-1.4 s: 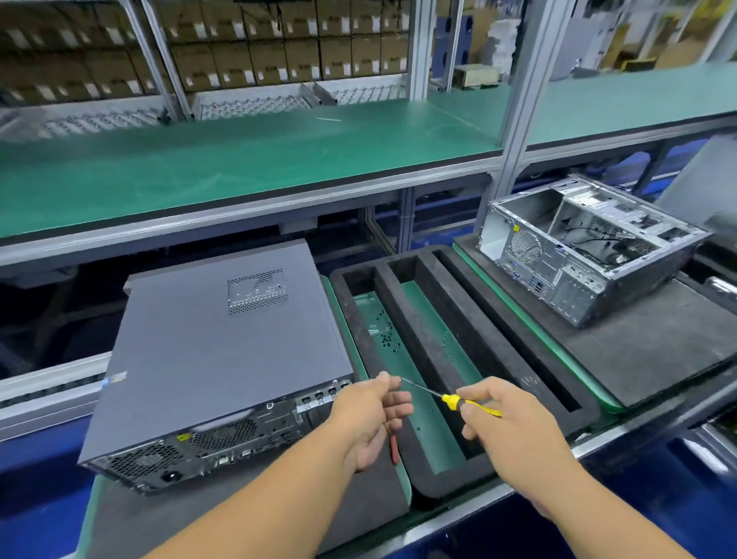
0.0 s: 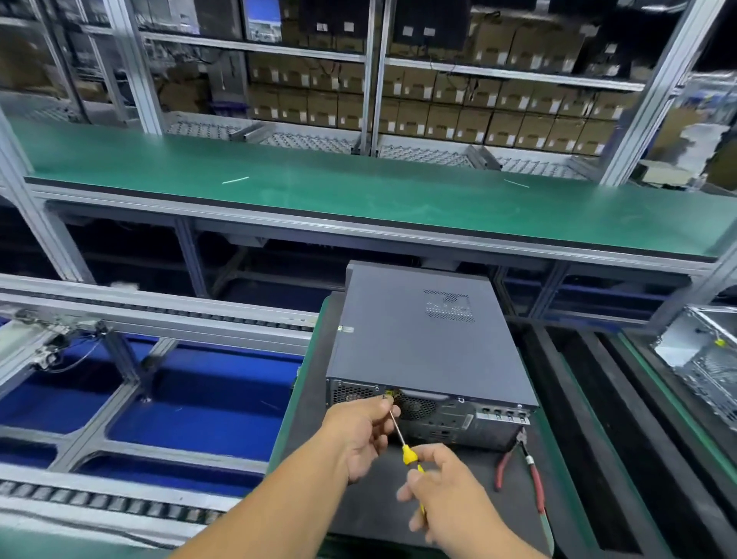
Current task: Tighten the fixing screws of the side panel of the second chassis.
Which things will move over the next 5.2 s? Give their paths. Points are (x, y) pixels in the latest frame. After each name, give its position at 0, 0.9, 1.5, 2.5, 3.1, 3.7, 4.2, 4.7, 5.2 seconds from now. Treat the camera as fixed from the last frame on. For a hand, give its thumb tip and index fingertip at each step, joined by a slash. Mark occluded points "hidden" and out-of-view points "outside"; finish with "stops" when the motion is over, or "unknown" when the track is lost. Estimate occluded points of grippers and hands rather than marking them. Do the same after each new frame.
yellow and black screwdriver: (410, 456) (393, 446) (386, 444) stops
right hand: (413, 473)/(406, 462) (394, 456)/(379, 448) (388, 447)/(364, 456) (393, 445)/(361, 454) (383, 446)/(362, 451) (387, 447)/(358, 450) (385, 442)/(361, 457) (377, 442)/(365, 454) (379, 435)/(361, 448)

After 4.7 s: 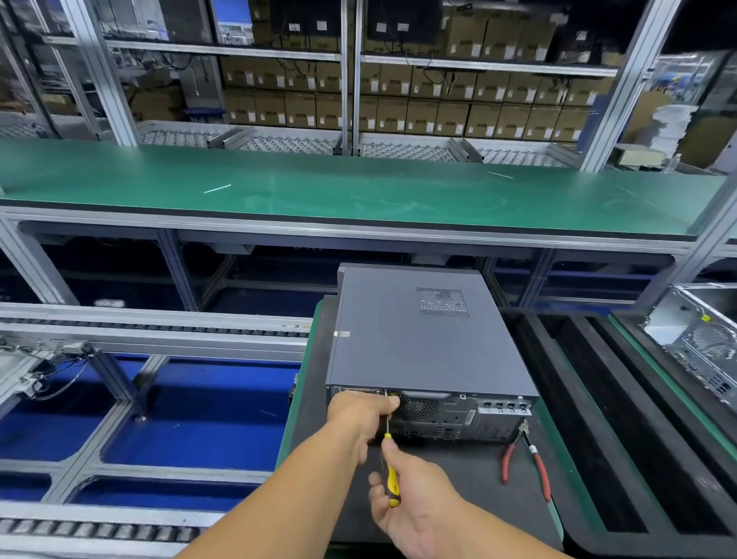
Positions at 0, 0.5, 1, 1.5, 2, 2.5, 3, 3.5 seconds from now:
yellow and black screwdriver: (388, 443) (389, 444) (415, 447) (563, 446) (579, 405) (597, 355) (415, 482) (396, 537)
red-handled cutting pliers: (524, 456) (524, 456) (524, 456) (524, 456) (512, 446) (558, 333) (370, 510) outside
left hand: (399, 400)/(388, 407) (386, 405)/(393, 407) (407, 419)/(420, 422) (478, 448)/(493, 449) (461, 462)/(473, 462) (400, 483)/(412, 479) outside outside
right hand: (382, 447)/(371, 459) (384, 440)/(366, 454) (412, 450)/(403, 465) (542, 436)/(544, 457) (535, 469)/(545, 459) (573, 351)/(564, 350) (394, 501)/(400, 509) outside

